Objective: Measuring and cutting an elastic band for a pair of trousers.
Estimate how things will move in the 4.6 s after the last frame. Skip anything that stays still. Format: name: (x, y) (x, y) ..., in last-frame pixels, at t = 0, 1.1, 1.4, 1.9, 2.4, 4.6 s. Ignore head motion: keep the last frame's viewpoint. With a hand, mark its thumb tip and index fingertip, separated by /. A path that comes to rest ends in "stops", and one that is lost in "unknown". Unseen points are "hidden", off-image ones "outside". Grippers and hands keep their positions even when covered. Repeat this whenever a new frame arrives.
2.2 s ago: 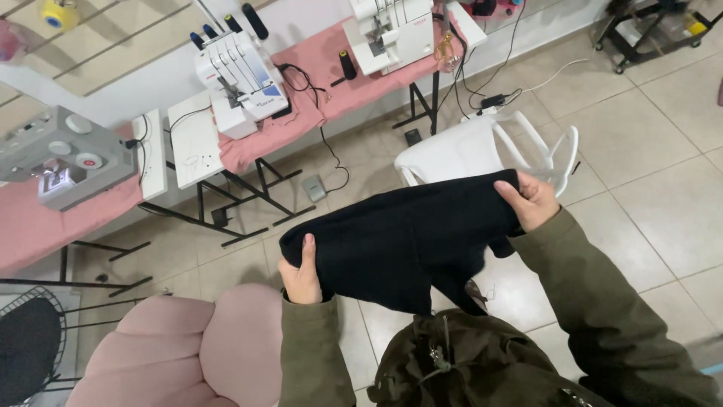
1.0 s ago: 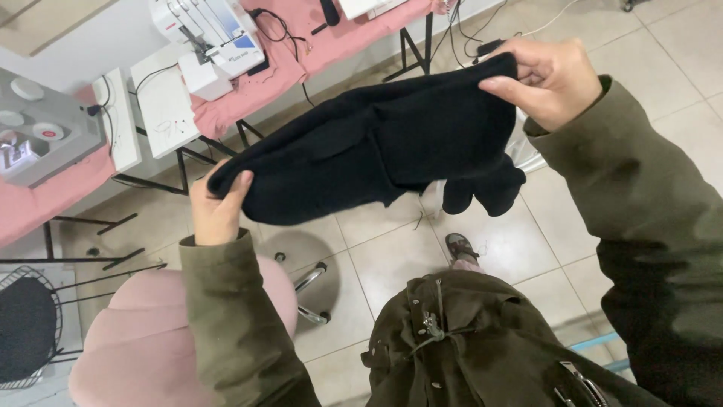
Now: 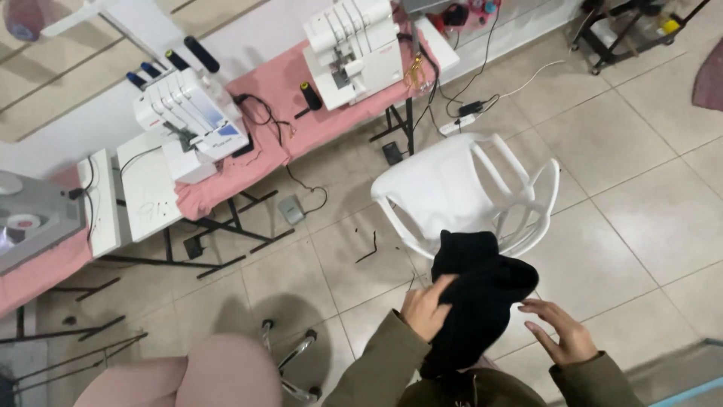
black fleece trousers without elastic: (474, 294) (438, 238) stops
left hand: (448, 302)/(456, 274) (475, 401)/(493, 392) outside outside outside outside
right hand: (526, 324)/(522, 306) outside outside outside outside outside

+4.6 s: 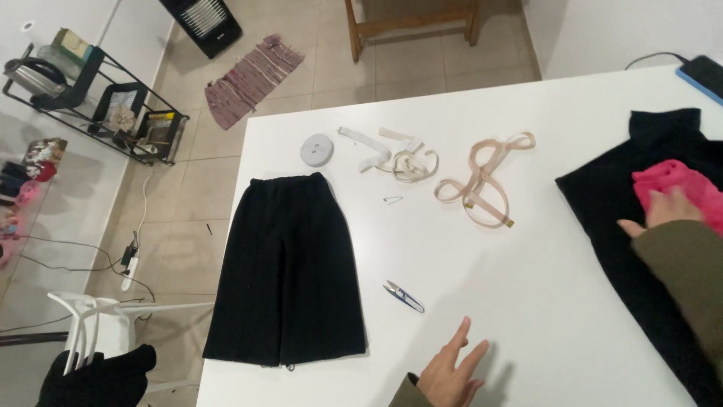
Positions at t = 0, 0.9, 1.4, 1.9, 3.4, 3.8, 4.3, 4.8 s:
pink fluffy trousers: (683, 198) hidden hidden hidden (671, 300) stops
white elastic scraps: (378, 145) (366, 143) (398, 138) (408, 152) stops
tangled cream elastic: (413, 165) (419, 164) (469, 188) stops
roll of white elastic: (316, 150) (316, 150) (316, 150) (357, 161) (440, 312) (448, 341) (456, 346) (506, 334)
left hand: (483, 382)/(488, 343) (435, 342)/(429, 324) (433, 339)/(428, 322) (417, 340)/(412, 324) (422, 334)/(426, 303) (431, 338)/(430, 329) (423, 349)/(429, 347) (412, 376)/(412, 380)
right hand: (587, 214)/(614, 177) (390, 182)/(381, 160) (394, 168)/(389, 154) (349, 172)/(347, 156) (454, 298)/(454, 295) (485, 263)/(489, 262) (457, 378)/(451, 328) (496, 364)/(477, 339)

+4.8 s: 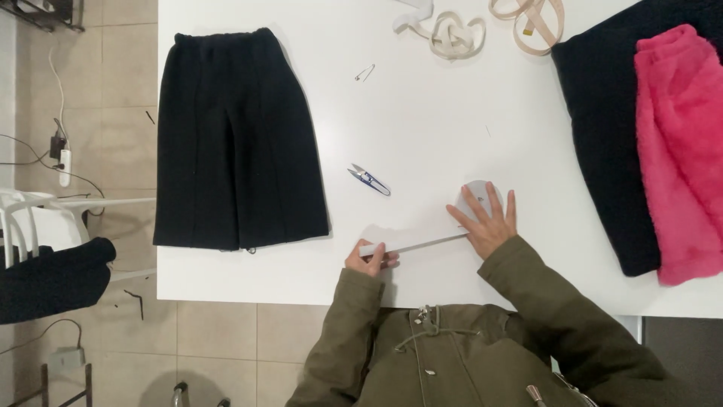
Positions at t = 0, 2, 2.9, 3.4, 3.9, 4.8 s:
beige measuring tape: (531, 20) outside (545, 205) (539, 199) (510, 197) (464, 221)
roll of white elastic: (480, 200) (576, 182) stops
length of white elastic band: (412, 244) (400, 242) (400, 242) (400, 242) (383, 264) (388, 266)
left hand: (383, 246)/(383, 249) (338, 230)/(324, 215) (389, 288)/(393, 286) (404, 271)/(406, 260) (375, 299)/(356, 276) (368, 298)/(347, 281)
right hand: (467, 230)/(450, 207) outside (563, 180)/(592, 138) (457, 253)/(446, 226) (381, 259)/(378, 255) (367, 266)/(380, 266)

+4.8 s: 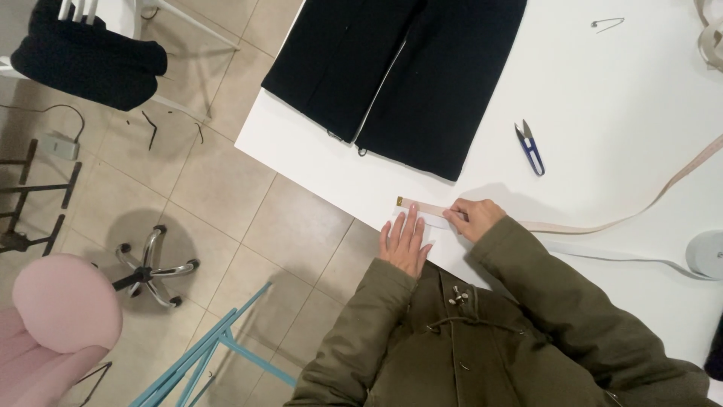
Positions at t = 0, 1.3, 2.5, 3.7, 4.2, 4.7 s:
beige measuring tape: (599, 226) outside outside outside stops
blue thread snips: (529, 148) (529, 148) (529, 148) (529, 148) (545, 197) (583, 277)
length of white elastic band: (438, 224) (463, 230) (464, 223) (419, 217) (411, 215) (435, 218)
left hand: (429, 246)/(419, 218) (425, 240)/(427, 213) (414, 235)/(417, 210) (553, 266)/(555, 251) (535, 257)/(541, 247) (545, 263)/(574, 242)
right hand: (446, 215)/(455, 222) (587, 239)/(596, 235) (596, 240)/(612, 241) (538, 175)/(559, 163) (536, 210)/(530, 199) (573, 275)/(552, 276)

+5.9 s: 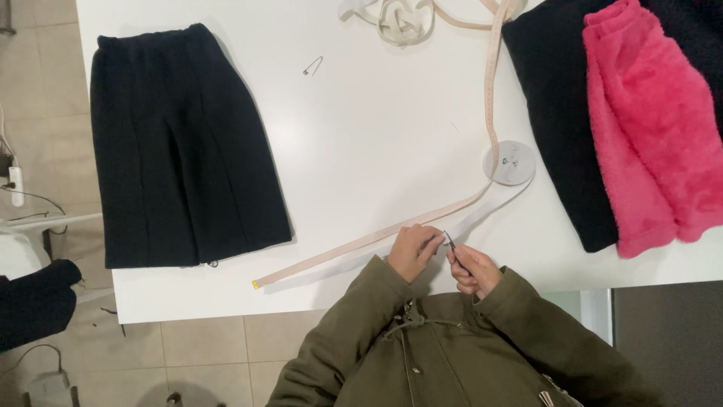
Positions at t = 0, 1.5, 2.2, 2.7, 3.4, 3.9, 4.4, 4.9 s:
blue thread snips: (454, 249) hidden (538, 231) (538, 231) hidden hidden (502, 221) (459, 272)
length of white elastic band: (345, 263) (447, 217) (440, 219) (369, 221) (355, 232) (390, 210) stops
left hand: (442, 238)/(441, 241) (448, 227)/(444, 219) (429, 211)/(415, 211) (283, 209)/(268, 219) (226, 256)/(213, 262) (439, 247)/(439, 233) (432, 236)/(442, 245) (436, 237)/(441, 247)
right hand: (459, 249)/(452, 262) (461, 225)/(454, 213) (443, 232)/(442, 210) (463, 239)/(454, 241) (487, 216)/(487, 213) (447, 246)/(445, 239) (501, 228)/(505, 209) (465, 261)/(455, 276)

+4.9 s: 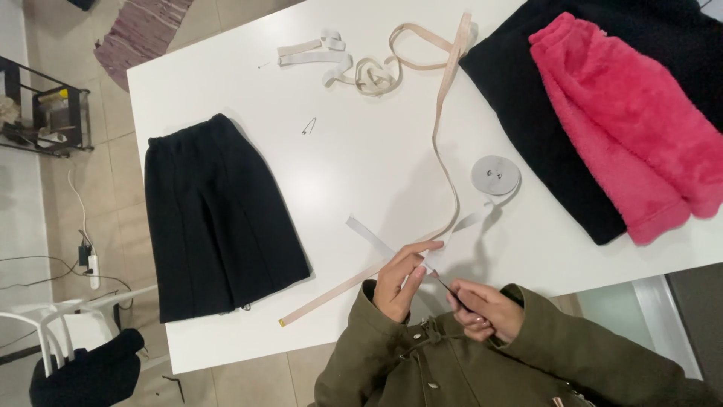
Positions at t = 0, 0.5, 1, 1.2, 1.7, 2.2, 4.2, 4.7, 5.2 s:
blue thread snips: (452, 294) (447, 281) (442, 278) (444, 278) (478, 259) (479, 258) hidden hidden hidden
length of white elastic band: (382, 244) (379, 248) (379, 248) (380, 247) (379, 247) (314, 350) hidden outside outside
metal safety pin: (308, 125) (308, 125) (308, 125) (308, 125) (308, 125) (308, 125) outside outside outside
left hand: (421, 262)/(430, 271) (426, 273)/(432, 279) (432, 278)/(440, 280) (433, 278)/(443, 276) (396, 261)/(408, 260) (303, 403)/(315, 393) unknown
right hand: (465, 284)/(460, 301) (454, 283)/(451, 296) (453, 286)/(452, 298) (454, 283)/(455, 298) (469, 267)/(469, 267) (461, 237)/(446, 211) outside outside outside

